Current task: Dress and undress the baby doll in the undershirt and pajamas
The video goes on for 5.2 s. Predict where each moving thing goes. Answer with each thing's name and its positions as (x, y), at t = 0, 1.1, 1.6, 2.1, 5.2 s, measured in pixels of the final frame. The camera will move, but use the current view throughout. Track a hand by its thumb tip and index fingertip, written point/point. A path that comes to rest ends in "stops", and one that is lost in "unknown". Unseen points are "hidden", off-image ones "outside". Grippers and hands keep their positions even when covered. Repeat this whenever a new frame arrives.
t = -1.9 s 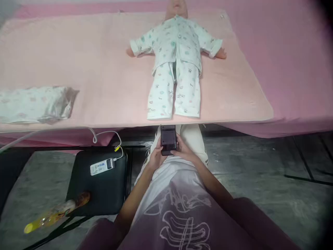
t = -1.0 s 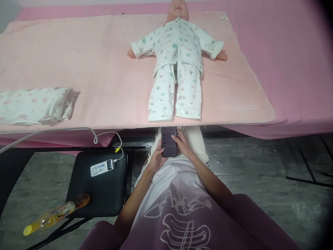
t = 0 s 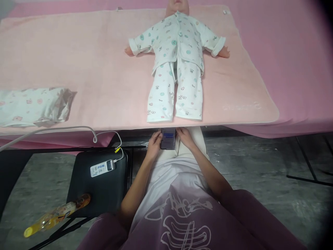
left hand: (163, 134)/(163, 131) (160, 130)/(163, 130) (157, 139)/(169, 130) (159, 139)/(168, 130) (146, 50)/(145, 51)
right hand: (175, 125)/(175, 133) (181, 127)/(177, 125) (179, 134)/(168, 134) (180, 134)/(169, 133) (214, 37)/(213, 61)

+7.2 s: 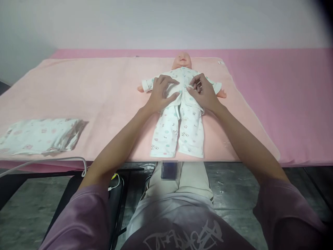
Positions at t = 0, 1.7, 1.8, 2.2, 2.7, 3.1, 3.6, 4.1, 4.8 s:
left hand: (181, 93)/(179, 84) (179, 99)/(179, 97) (178, 99)/(178, 99) (179, 99)/(177, 92) (178, 90)/(180, 93) (180, 88)/(178, 88) (181, 87)/(179, 88) (184, 89)/(180, 86) (180, 89)/(179, 91)
right hand: (186, 89)/(190, 85) (184, 98)/(187, 95) (184, 98)/(187, 95) (184, 98)/(187, 94) (185, 97)/(188, 96) (182, 97)/(185, 93) (183, 90)/(188, 89) (181, 91)/(188, 87) (180, 90)/(188, 90)

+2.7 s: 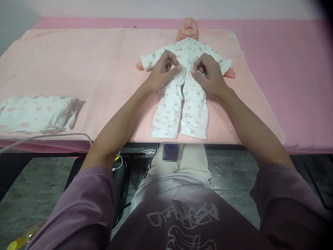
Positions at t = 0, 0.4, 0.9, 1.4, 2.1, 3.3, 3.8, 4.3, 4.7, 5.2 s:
left hand: (182, 63)/(183, 69) (185, 62)/(181, 62) (185, 60)/(183, 64) (188, 63)/(184, 59) (184, 64)/(182, 66) (196, 44)/(179, 52) (188, 49)/(177, 51) (185, 43)/(177, 44) (184, 45)/(178, 46) (186, 35)/(182, 41)
right hand: (189, 73)/(193, 73) (187, 73)/(189, 69) (188, 63)/(193, 64) (186, 66)/(193, 62) (185, 63)/(193, 64) unknown

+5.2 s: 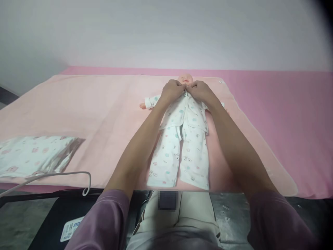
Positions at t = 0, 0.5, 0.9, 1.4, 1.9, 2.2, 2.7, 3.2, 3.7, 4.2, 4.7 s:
white patterned pajama pants: (180, 155) (180, 155) (180, 155) (180, 155) (180, 155) (180, 155) (180, 155) (184, 141) (185, 159) (184, 172) (183, 171)
left hand: (185, 86)/(181, 91) (185, 87)/(177, 90) (186, 88)/(178, 90) (185, 85)/(180, 92) (187, 114)/(181, 106) (181, 122)/(179, 122) (142, 110)/(131, 120) (184, 105)/(177, 95) (183, 134)/(173, 119) (180, 153)/(171, 132) (169, 174)/(174, 136)
right hand: (187, 88)/(190, 92) (185, 92)/(188, 92) (186, 91)/(188, 92) (187, 90)/(189, 92) (191, 113)/(194, 108) (190, 124)/(196, 125) (232, 124)/(236, 129) (187, 102)/(192, 93) (193, 138)/(205, 128) (192, 153)/(203, 138) (197, 171)/(200, 138)

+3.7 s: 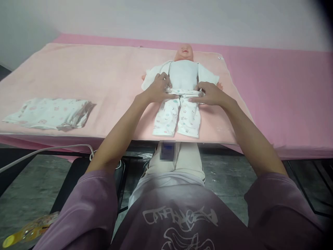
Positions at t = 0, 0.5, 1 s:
white patterned pajama pants: (180, 110) (179, 117) (178, 118)
left hand: (179, 100)/(171, 88) (176, 113)/(170, 98) (167, 129)/(172, 101)
right hand: (187, 101)/(197, 96) (186, 113)/(195, 104) (189, 127)/(193, 104)

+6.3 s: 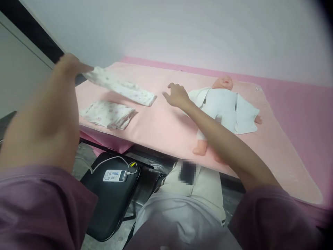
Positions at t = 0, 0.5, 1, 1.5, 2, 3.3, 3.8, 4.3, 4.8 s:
baby doll: (219, 108) (219, 108) (219, 108) (219, 108) (218, 104) (227, 104) (221, 104) (218, 104) (215, 103)
white patterned pajama top: (224, 108) (224, 108) (224, 108) (224, 108) (215, 107) (214, 107) (216, 110) (215, 110) (214, 112)
right hand: (160, 93)/(166, 91) (185, 184)/(178, 180) (196, 174)/(194, 164) (225, 197)/(220, 196) (206, 96)/(207, 92) (224, 88)/(227, 81) (239, 96)/(235, 93) (237, 100)/(237, 102) (243, 103)/(244, 106)

